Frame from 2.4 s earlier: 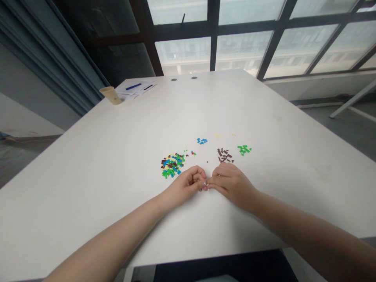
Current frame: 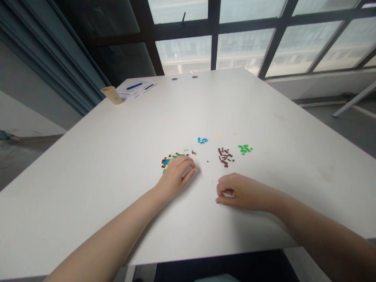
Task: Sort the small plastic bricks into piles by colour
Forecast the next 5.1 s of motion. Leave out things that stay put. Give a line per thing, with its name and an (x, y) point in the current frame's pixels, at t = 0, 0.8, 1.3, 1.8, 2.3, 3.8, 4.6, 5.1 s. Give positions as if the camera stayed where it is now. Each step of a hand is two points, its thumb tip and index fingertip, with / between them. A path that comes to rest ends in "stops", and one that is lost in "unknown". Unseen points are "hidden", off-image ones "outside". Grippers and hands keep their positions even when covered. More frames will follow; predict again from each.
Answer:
yellow brick: hidden (207, 181) (227, 145) (222, 136) hidden hidden hidden hidden
left hand: (195, 170)/(196, 171) (207, 182)/(208, 185) (190, 168)/(192, 166) (182, 165)/(186, 168) (177, 162)/(181, 163) (199, 174)/(200, 175) (179, 157)/(183, 156) (189, 163)/(191, 162)
right hand: (220, 201)/(229, 204) (210, 183)/(208, 183) (228, 147)/(226, 146) (225, 135)/(223, 136) (206, 196)/(210, 200) (227, 161)/(225, 163) (222, 194)/(228, 200) (215, 194)/(220, 197)

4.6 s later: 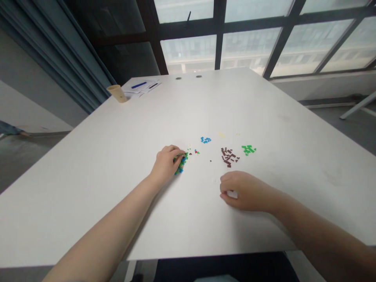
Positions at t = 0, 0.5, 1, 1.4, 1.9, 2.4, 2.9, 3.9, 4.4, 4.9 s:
green brick: hidden (192, 159) (208, 181) (222, 164) (251, 154) hidden hidden hidden hidden hidden
green brick: hidden hidden hidden hidden hidden hidden hidden (209, 181) (253, 150) (251, 151)
left hand: (181, 156)/(185, 155) (192, 162)/(194, 161) (207, 179)/(206, 186) (207, 179)/(209, 182) (194, 162)/(196, 164) (184, 157)/(187, 155) (187, 158)/(189, 159) (210, 181)/(203, 170) (197, 166)/(193, 155) (180, 151)/(179, 147)
right hand: (225, 194)/(230, 200) (218, 194)/(222, 197) (212, 187)/(211, 182) (226, 166)/(224, 167) (254, 155)/(254, 158) (228, 171)/(233, 177) (219, 184)/(226, 191) (213, 183)/(209, 183) (255, 150)/(252, 150) (252, 151)/(250, 151)

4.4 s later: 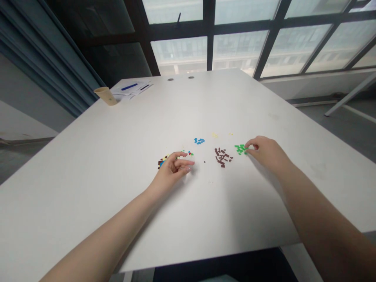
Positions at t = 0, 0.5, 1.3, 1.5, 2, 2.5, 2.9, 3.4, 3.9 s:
blue brick: hidden hidden hidden hidden (201, 179) (206, 167) (205, 143) hidden hidden
left hand: (191, 168)/(187, 157) (173, 154)/(172, 150) (177, 163)/(180, 165) (178, 164)/(179, 164) (196, 178)/(198, 180) (191, 172)/(192, 169) (175, 163)/(177, 161) (180, 163)/(182, 162) (179, 163)/(181, 163)
right hand: (248, 149)/(245, 149) (244, 150)/(243, 150) (213, 195)/(212, 199) (213, 194)/(212, 199) (209, 184)/(206, 181) (209, 168)/(208, 170) (207, 143)/(206, 143) (206, 154)/(204, 156) (197, 188)/(198, 191)

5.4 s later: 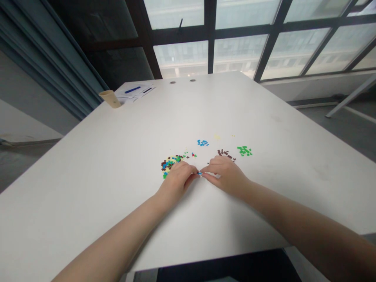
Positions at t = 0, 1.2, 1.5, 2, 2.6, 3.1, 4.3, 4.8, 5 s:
yellow brick: hidden hidden hidden (201, 176) (204, 177) (220, 140) hidden hidden hidden
yellow brick: hidden hidden hidden hidden hidden hidden hidden (202, 174) (206, 182)
left hand: (197, 175)/(197, 176) (185, 166)/(189, 164) (187, 169)/(191, 170) (202, 175)/(201, 182) (204, 178)/(203, 186) (204, 178)/(206, 185) (181, 160)/(184, 161) (201, 172)/(202, 177) (207, 178)/(205, 187)
right hand: (203, 175)/(202, 176) (213, 161)/(213, 163) (211, 183)/(211, 186) (208, 181)/(206, 179) (209, 175)/(209, 178) (222, 139)/(223, 143) (207, 207)/(218, 211) (212, 180)/(211, 179) (211, 182)/(209, 181)

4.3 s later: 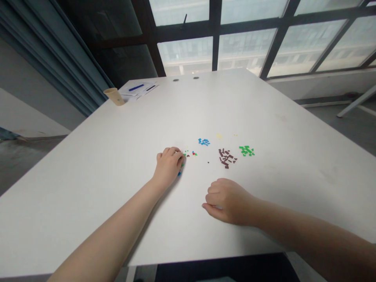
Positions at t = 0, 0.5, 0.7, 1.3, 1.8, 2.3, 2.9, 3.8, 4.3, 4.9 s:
yellow brick: hidden (202, 172) (205, 180) (223, 144) (224, 138) hidden hidden hidden hidden hidden
yellow brick: hidden hidden hidden hidden hidden hidden (200, 168) (228, 139) (225, 135) hidden
green brick: (196, 155) (196, 155) (196, 155) (196, 155) (196, 155) (196, 155) (196, 155) (196, 155) (196, 155) (201, 164)
left hand: (182, 158)/(185, 159) (201, 171)/(202, 175) (206, 177)/(204, 186) (204, 175)/(204, 179) (193, 163)/(193, 166) (191, 164)/(199, 157) (197, 172)/(202, 169) (198, 175)/(202, 173) (185, 164)/(192, 163) (190, 165)/(201, 157)
right hand: (206, 206)/(217, 211) (212, 179)/(211, 178) (210, 181)/(208, 180) (225, 146)/(223, 147) (225, 137)/(225, 139) (210, 198)/(216, 203) (211, 184)/(211, 185) (229, 138)/(229, 140) (227, 134)/(228, 136) (208, 206)/(217, 210)

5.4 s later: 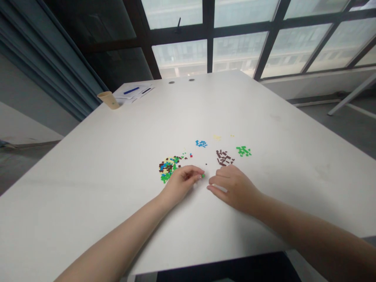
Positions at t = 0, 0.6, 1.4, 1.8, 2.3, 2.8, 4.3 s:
green brick: (203, 176) (207, 184) (252, 152) hidden hidden hidden hidden
brown brick: (186, 158) (186, 158) (186, 158) (186, 158) (194, 168) (205, 180) hidden
left hand: (200, 176)/(203, 175) (206, 183)/(204, 182) (194, 169)/(193, 169) (178, 159)/(183, 156) (187, 164)/(191, 164) (205, 180)/(202, 187) (176, 159)/(179, 157)
right hand: (209, 188)/(214, 190) (211, 182)/(211, 184) (252, 150)/(254, 152) (237, 156)/(242, 164) (215, 190)/(221, 194) (211, 186)/(207, 182) (226, 171)/(230, 175)

